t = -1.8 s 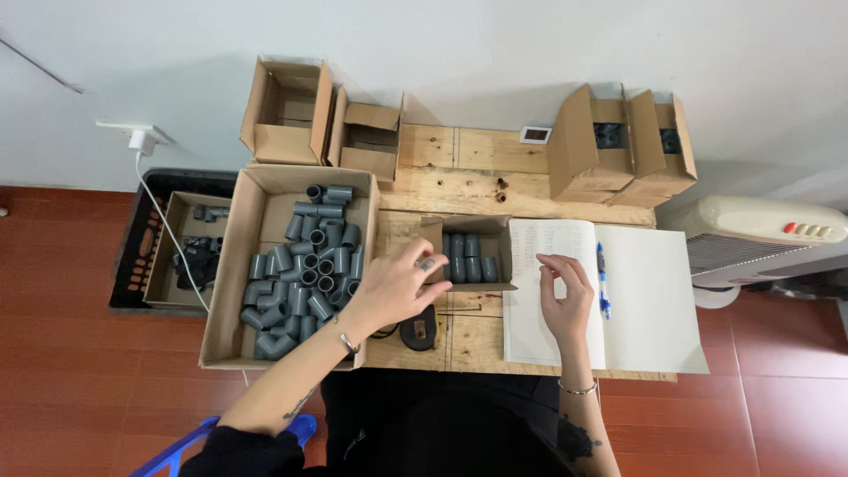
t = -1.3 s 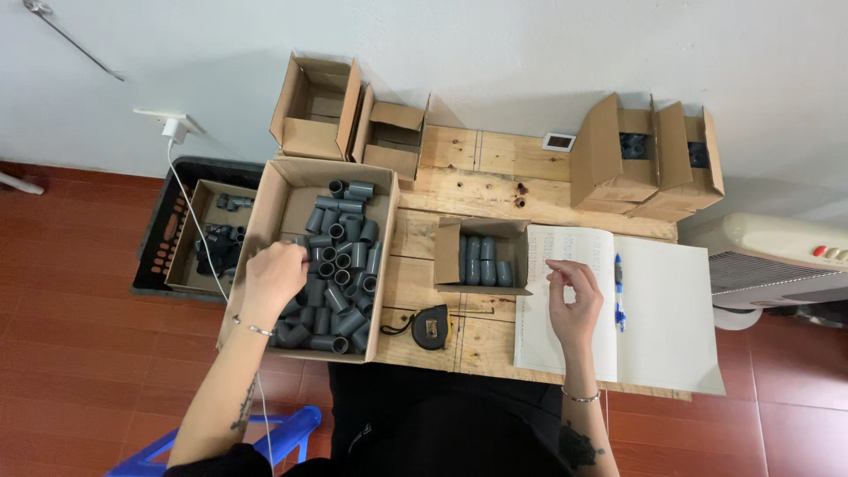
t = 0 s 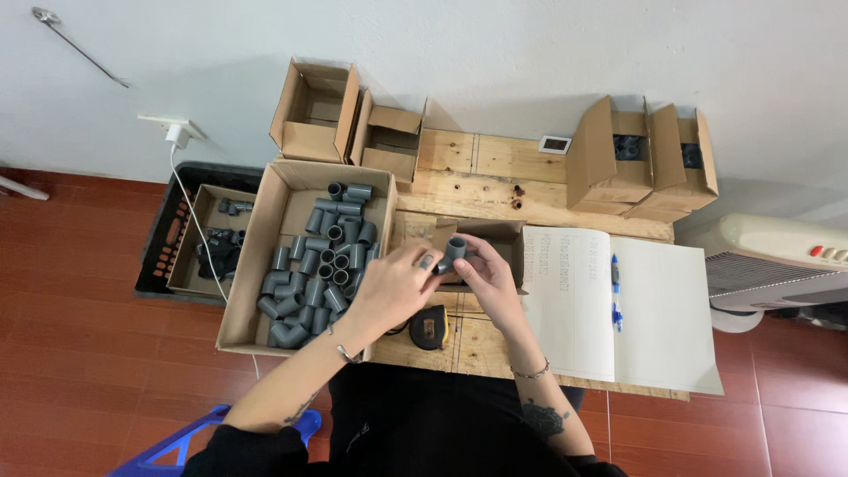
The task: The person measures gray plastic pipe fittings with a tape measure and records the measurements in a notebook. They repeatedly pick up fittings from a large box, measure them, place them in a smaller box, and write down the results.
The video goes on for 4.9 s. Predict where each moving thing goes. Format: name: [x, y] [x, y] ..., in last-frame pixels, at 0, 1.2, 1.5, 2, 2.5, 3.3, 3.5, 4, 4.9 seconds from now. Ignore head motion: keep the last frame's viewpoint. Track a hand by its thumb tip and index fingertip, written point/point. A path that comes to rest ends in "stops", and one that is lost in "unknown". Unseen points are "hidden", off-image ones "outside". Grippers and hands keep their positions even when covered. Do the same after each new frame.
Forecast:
gray plastic elbow fitting: [452, 253] [529, 238] [519, 243] [515, 244] [516, 242] [521, 240] stops
black and yellow tape measure: [428, 327] [458, 306] [465, 280] stops
left hand: [438, 277]/[439, 256] [466, 341]/[478, 286] [471, 308]/[479, 260] stops
right hand: [455, 261]/[454, 235] [518, 246]/[526, 223] [509, 250]/[516, 229] [505, 252]/[512, 229] [506, 250]/[512, 229] [511, 248]/[516, 225] stops

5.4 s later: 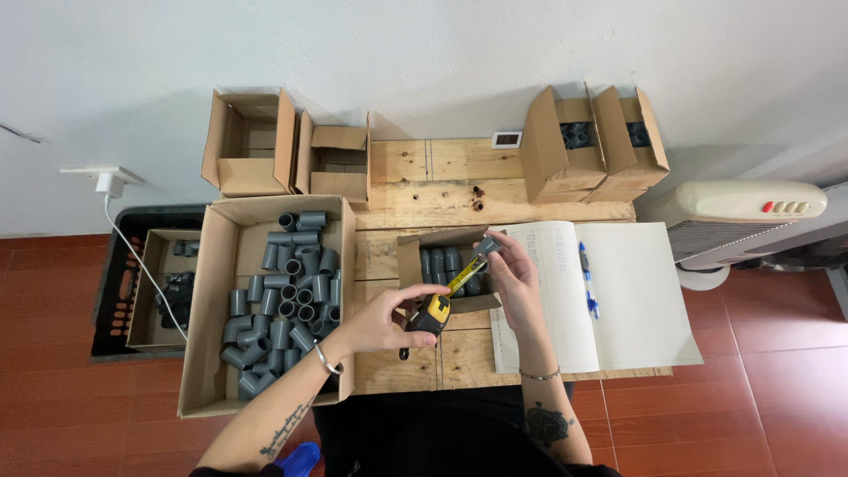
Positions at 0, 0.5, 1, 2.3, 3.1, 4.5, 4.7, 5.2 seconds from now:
gray plastic elbow fitting: [488, 246] [488, 245] [489, 245] [482, 260] [483, 260] [470, 254] stops
right hand: [493, 251]/[488, 232] [493, 252]/[488, 233] [494, 253]/[489, 233] [471, 269]/[472, 249] [473, 268]/[471, 251] [462, 267]/[471, 251] stops

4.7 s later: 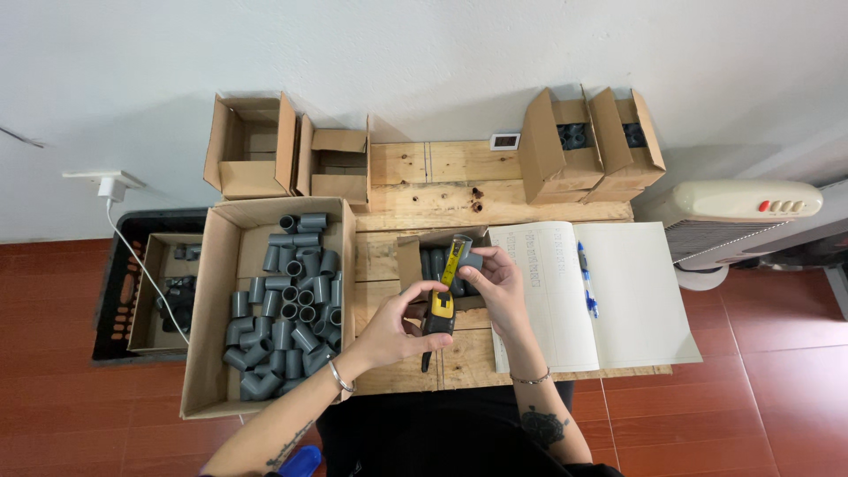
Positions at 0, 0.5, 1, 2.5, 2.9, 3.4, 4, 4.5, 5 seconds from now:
gray plastic elbow fitting: [468, 253] [466, 254] [471, 255] [481, 263] [481, 261] [458, 249] [457, 249] [457, 250] [497, 244]
black and yellow tape measure: [440, 313] [438, 312] [437, 311] [445, 323] [443, 320] [442, 318] [443, 318] [443, 318] [444, 367]
left hand: [451, 344]/[447, 293] [449, 344]/[445, 292] [448, 344]/[444, 285] [453, 360]/[458, 295] [452, 358]/[456, 291] [452, 354]/[451, 288] [451, 354]/[452, 288] [452, 354]/[453, 290] [450, 402]/[468, 351]
right hand: [459, 268]/[469, 251] [459, 268]/[468, 251] [470, 261]/[469, 250] [497, 252]/[471, 250] [498, 251]/[472, 245] [475, 263]/[467, 243] [475, 260]/[467, 241] [475, 261]/[467, 242] [504, 257]/[504, 247]

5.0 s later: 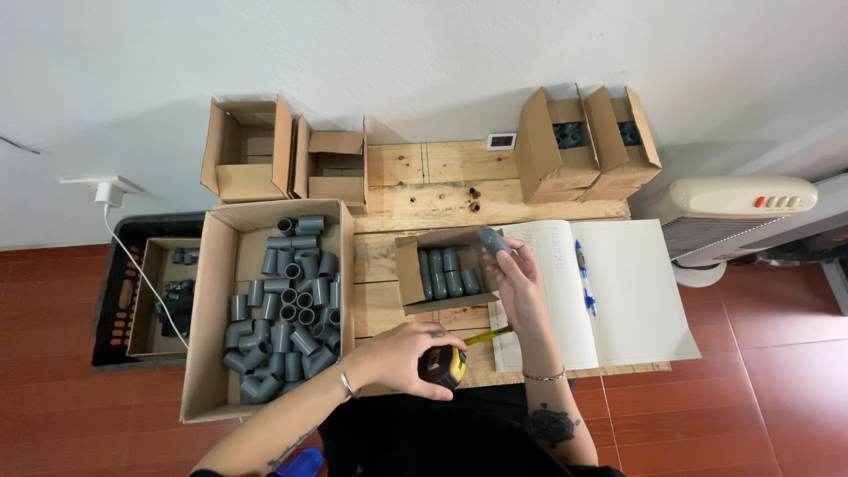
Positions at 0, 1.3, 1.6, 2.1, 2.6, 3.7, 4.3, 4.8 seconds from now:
gray plastic elbow fitting: [494, 242] [466, 251] stops
black and yellow tape measure: [443, 366] [418, 352] stops
blue pen: [584, 277] [584, 277] [584, 277] [580, 259] [594, 275] [612, 281] [595, 280] [594, 285]
left hand: [449, 400]/[466, 349] [432, 323]/[429, 315] [428, 319]/[427, 314] [427, 312]/[423, 308] [426, 313]/[424, 308] [425, 315]/[426, 308] [424, 314]/[425, 307] [423, 317]/[419, 304]
right hand: [501, 255]/[500, 245] [460, 254]/[472, 243] [467, 254]/[469, 248] [574, 260]/[587, 249] [602, 279]/[600, 256] [595, 270]/[591, 274] [593, 278]/[583, 263] [548, 285]/[539, 271]

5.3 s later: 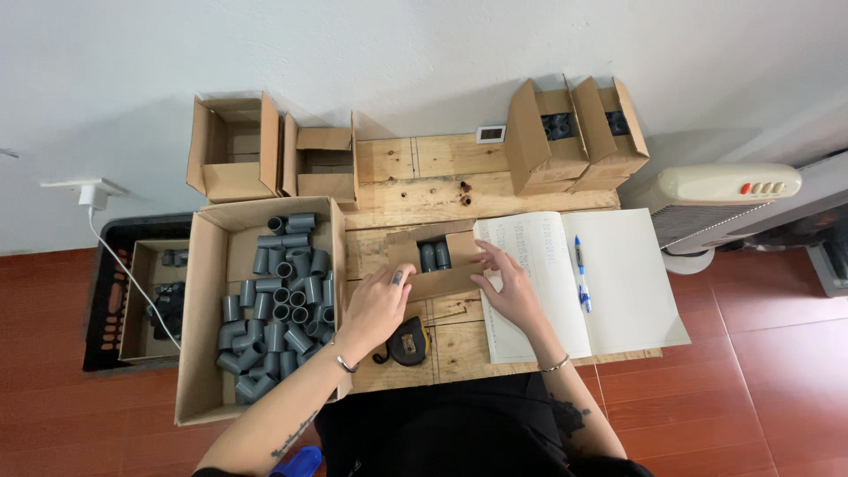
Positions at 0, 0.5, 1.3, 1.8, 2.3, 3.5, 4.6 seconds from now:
small cardboard box: [437, 260] [435, 264] [436, 211] [440, 154] stops
small cardboard box: [322, 160] [322, 160] [322, 160] [322, 160] [322, 160] [362, 141] [445, 259]
left hand: [408, 288]/[413, 274] [405, 286]/[417, 242] [445, 250]/[429, 195] [474, 174]/[432, 142] [489, 152]/[434, 122] [387, 179]/[379, 189] [452, 298]/[430, 280]
right hand: [472, 277]/[476, 242] [466, 273]/[462, 251] [498, 263]/[495, 241] [490, 269]/[487, 249] [491, 267]/[488, 249] [492, 268]/[486, 255] [459, 277]/[464, 270]

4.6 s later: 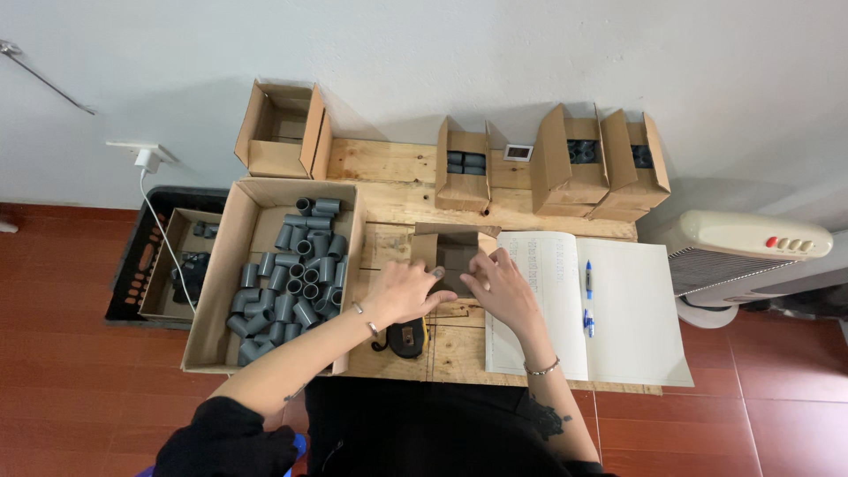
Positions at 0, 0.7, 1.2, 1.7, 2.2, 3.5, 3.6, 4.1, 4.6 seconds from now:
black and yellow tape measure: [405, 337] [405, 337] [405, 337] [405, 337] [405, 337] [422, 332] [424, 332] [417, 348] [412, 289]
gray plastic elbow fitting: hidden hidden hidden hidden [281, 330] [442, 270] [459, 250] [462, 247] [467, 250]
left hand: [454, 296]/[436, 278] [420, 299]/[397, 258] [409, 292]/[418, 264] [348, 323]/[369, 299] [296, 326]/[290, 315] [429, 303]/[424, 275] [433, 339]/[427, 312] [426, 361]/[430, 328] [421, 289]/[423, 258]
right hand: [465, 280]/[471, 274] [474, 290]/[507, 278] [501, 275]/[515, 260] [520, 290]/[528, 276] [516, 285]/[520, 272] [434, 285]/[434, 258] [451, 264]/[452, 241] [453, 261]/[454, 238] [460, 256]/[465, 237]

